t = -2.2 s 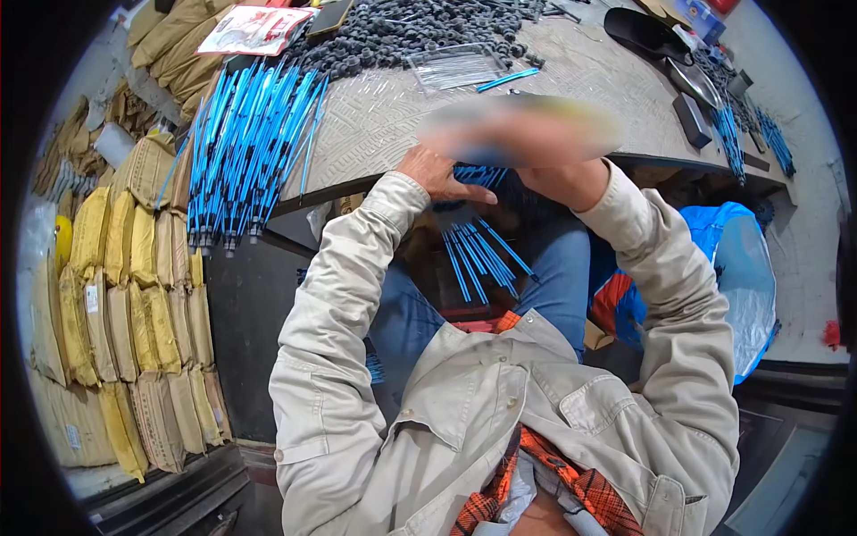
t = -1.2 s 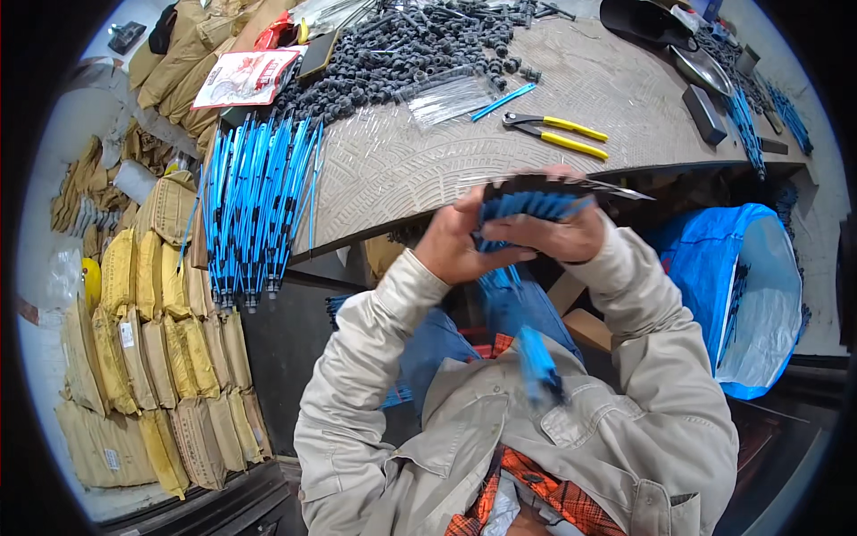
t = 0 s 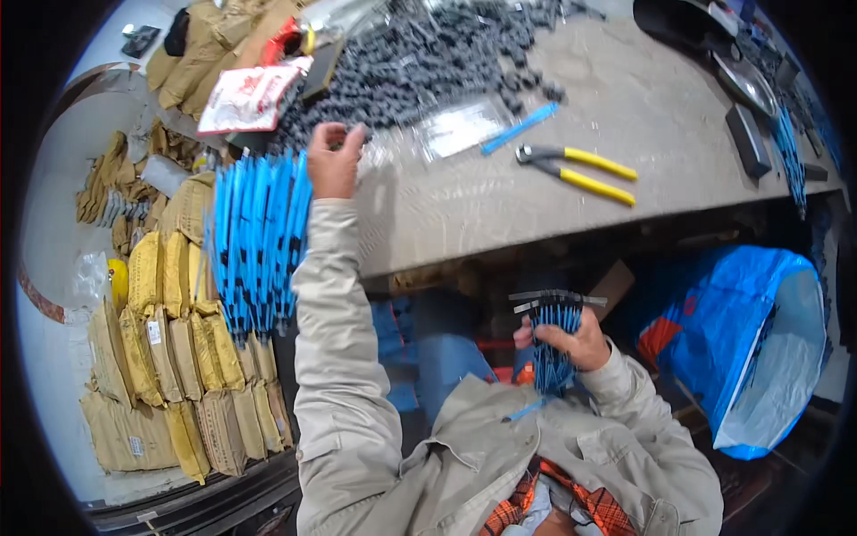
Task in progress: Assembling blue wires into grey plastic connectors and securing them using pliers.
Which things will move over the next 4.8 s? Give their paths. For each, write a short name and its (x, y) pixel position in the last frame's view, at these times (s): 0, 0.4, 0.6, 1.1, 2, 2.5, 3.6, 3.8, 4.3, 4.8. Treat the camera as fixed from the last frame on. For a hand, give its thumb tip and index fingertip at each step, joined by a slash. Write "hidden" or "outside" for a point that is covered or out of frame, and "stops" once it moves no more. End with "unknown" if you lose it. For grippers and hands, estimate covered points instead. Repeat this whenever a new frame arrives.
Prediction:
bundle of blue wire ribs with black tips: (554, 342) (540, 354) (542, 363) (544, 359) (538, 361) (543, 358) (551, 356) (554, 356) (549, 353) (544, 348)
grey plastic connector: (336, 138) (481, 298) (485, 303) (487, 304) (493, 308) (503, 307) (515, 309) (516, 310) (512, 303) (506, 303)
left hand: (365, 140)/(348, 137) (456, 291)/(476, 281) (458, 297)/(481, 280) (459, 297)/(484, 279) (473, 305)/(489, 279) (507, 335)/(491, 287) (520, 338)/(505, 291) (526, 337)/(507, 289) (518, 325)/(502, 286) (500, 319)/(500, 286)
right hand: (538, 334)/(528, 323) (518, 348)/(514, 334) (520, 359)/(518, 344) (523, 358)/(517, 339) (515, 357)/(510, 331) (523, 355)/(520, 323) (534, 348)/(530, 325) (535, 350)/(530, 323) (531, 345)/(529, 313) (526, 345)/(526, 320)

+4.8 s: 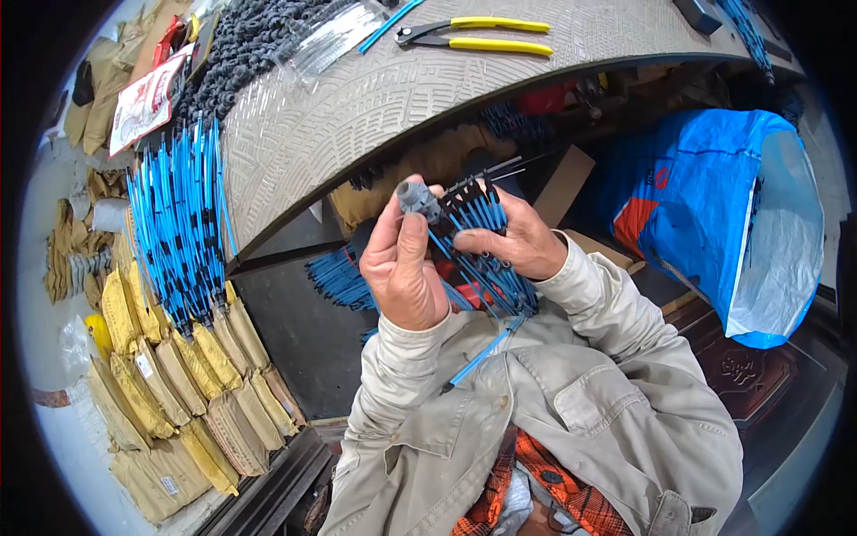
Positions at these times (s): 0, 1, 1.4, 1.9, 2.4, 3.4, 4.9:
bundle of blue wire ribs with black tips: (482, 244) (493, 270) (501, 279) (505, 283) (490, 274) (532, 247) (473, 259)
grey plastic connector: (418, 200) (425, 236) (435, 253) (430, 267) (437, 272) (481, 219) (421, 237)
left hand: (413, 219)/(407, 183) (412, 260)/(421, 209) (431, 275)/(427, 228) (423, 286)/(426, 235) (431, 292)/(440, 244) (477, 264)/(461, 176) (438, 262)/(415, 212)
right hand: (458, 245)/(450, 215) (463, 260)/(455, 230) (473, 275)/(461, 239) (468, 277)/(469, 262) (466, 278)/(465, 260) (470, 275)/(505, 255) (453, 264)/(453, 237)

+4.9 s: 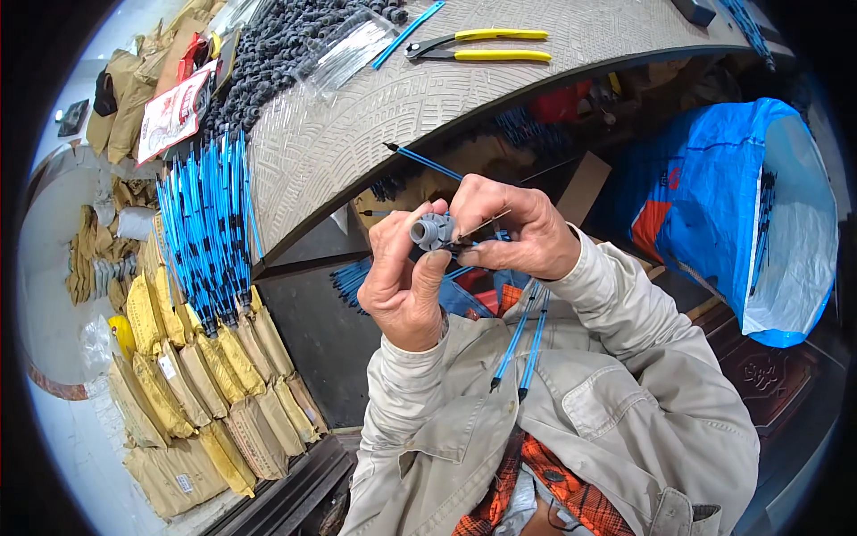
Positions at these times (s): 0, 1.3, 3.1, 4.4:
bundle of blue wire ribs with black tips: (482, 252) (456, 250) (452, 239) (466, 267)
grey plastic connector: (433, 232) (400, 239) (388, 231) (406, 282)
left hand: (449, 255)/(427, 209) (409, 250)/(395, 212) (397, 243)/(387, 207) (414, 297)/(415, 253)
right hand: (464, 257)/(462, 231) (470, 242)/(443, 220) (466, 230)/(438, 203) (474, 257)/(463, 251)

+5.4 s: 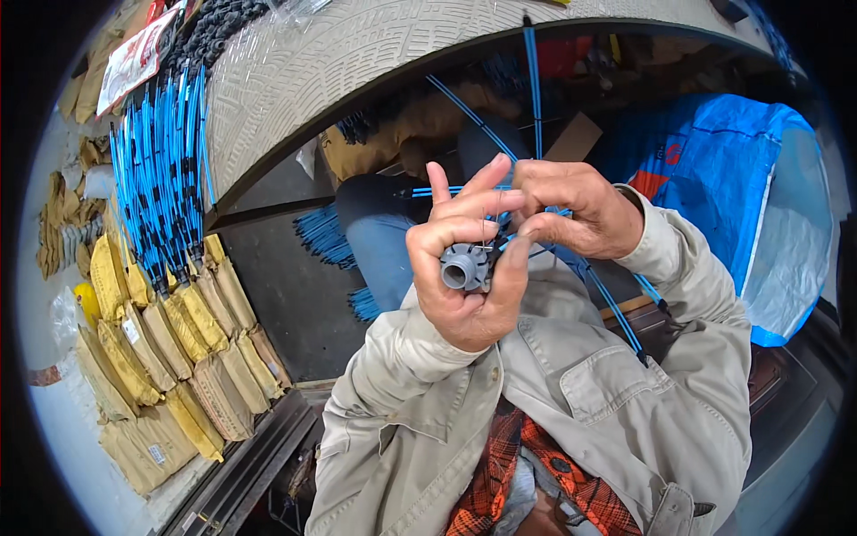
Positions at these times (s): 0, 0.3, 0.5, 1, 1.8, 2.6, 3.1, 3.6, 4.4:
bundle of blue wire ribs with black tips: (513, 234) (501, 239) (429, 236) (404, 331) (333, 285) (321, 290) (314, 294) (327, 291) (322, 294)
grey plastic connector: (463, 268) (418, 261) (311, 247) (315, 336) (326, 281) (315, 288) (307, 292) (321, 291) (319, 287)
yellow-handled pliers: outside outside outside outside outside (321, 263) (364, 265) (231, 281) (297, 255)
left hand: (511, 237)/(485, 232) (469, 235)/(431, 234) (342, 228)/(318, 227) (346, 318)/(321, 317) (365, 272)/(336, 265) (351, 281)/(307, 265) (344, 286)/(304, 273) (350, 288)/(314, 269) (347, 288)/(309, 263)
right hand: (522, 236)/(531, 226) (523, 188)/(520, 197) (527, 111)/(524, 122) (390, 218)/(404, 240) outside (434, 194)/(365, 187) (436, 236)/(409, 219) (336, 134)/(289, 163) (370, 156)/(356, 167)

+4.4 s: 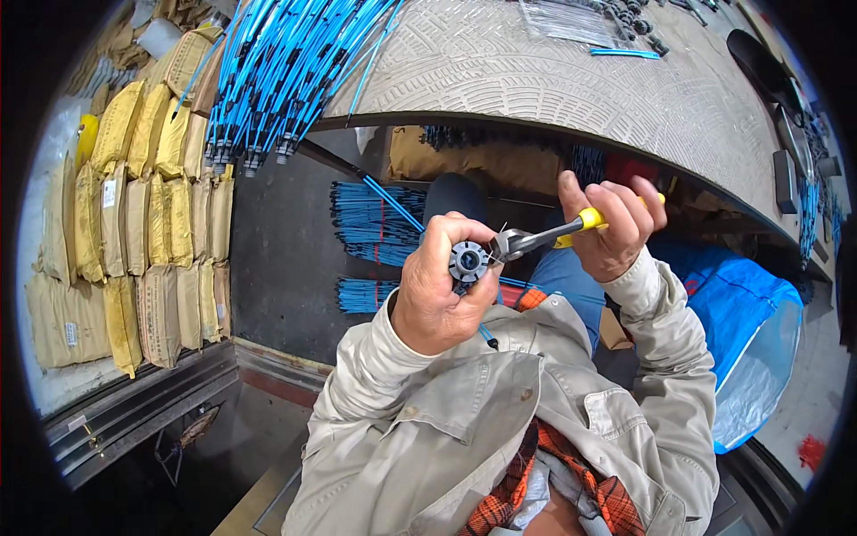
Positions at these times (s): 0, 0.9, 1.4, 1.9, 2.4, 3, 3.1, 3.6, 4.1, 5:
bundle of blue wire ribs with black tips: (467, 268) (485, 293) (477, 286) (476, 275) (467, 289) (469, 270) (470, 268) (480, 283) (450, 284) (442, 278)
grey plastic connector: (467, 260) (475, 310) (463, 300) (464, 273) (459, 291) (460, 271) (461, 269) (477, 273) (401, 299) (389, 281)
yellow-handled pliers: (569, 230) (578, 329) (571, 311) (571, 286) (558, 310) (558, 260) (551, 259) (524, 197) (553, 186) (513, 232)
left hand: (487, 274)/(485, 234) (508, 374)/(525, 290) (503, 361)/(513, 282) (513, 327)/(524, 251) (497, 350)/(518, 278) (520, 306)/(504, 236) (521, 303)/(504, 232) (530, 320)/(504, 206) (471, 302)/(456, 265) (462, 288)/(448, 260)
right hand: (566, 184)/(584, 191) (611, 386)/(565, 343) (603, 332)/(570, 277) (600, 307)/(595, 256) (594, 310)/(584, 264) (579, 262)/(582, 235) (569, 265)/(578, 242) (494, 244)/(488, 221) (511, 261)/(504, 236) (541, 250)/(530, 226)

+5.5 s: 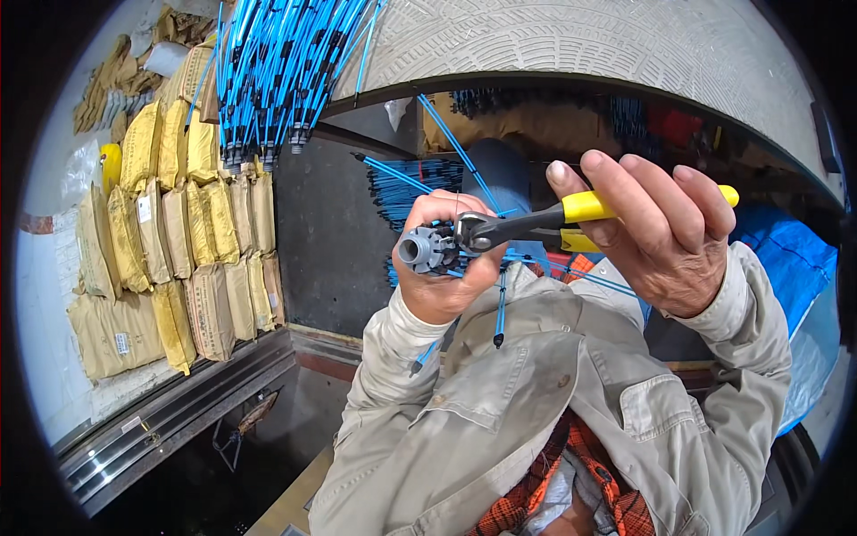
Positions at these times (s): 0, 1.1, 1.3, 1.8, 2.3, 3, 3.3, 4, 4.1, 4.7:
bundle of blue wire ribs with black tips: (475, 241) (484, 258) (477, 254) (489, 273) (513, 300) (496, 268) (490, 249) (502, 258) (491, 256) (485, 255)
grey plastic connector: (423, 249) (439, 277) (433, 274) (474, 293) (548, 381) (450, 311) (439, 290) (467, 280) (456, 275) (472, 267)
yellow-handled pliers: (562, 224) (567, 214) (560, 212) (590, 250) (642, 348) (588, 303) (573, 281) (591, 239) (580, 234) (597, 269)
left hand: (501, 251)/(469, 218) (508, 267)/(481, 248) (503, 267)/(478, 246) (526, 281)/(504, 255) (568, 342)/(568, 307) (524, 353)/(529, 275) (517, 334)/(512, 252) (540, 318)/(516, 237) (539, 312)/(506, 228) (533, 326)/(518, 232)
right hand: (593, 193)/(574, 178) (558, 155)/(551, 151) (547, 142)/(541, 150) (601, 207)/(596, 197) (675, 373)/(662, 351) (647, 308)/(587, 280) (611, 286)/(584, 233) (630, 235)/(611, 201) (628, 221)/(611, 188) (632, 278)/(636, 264)

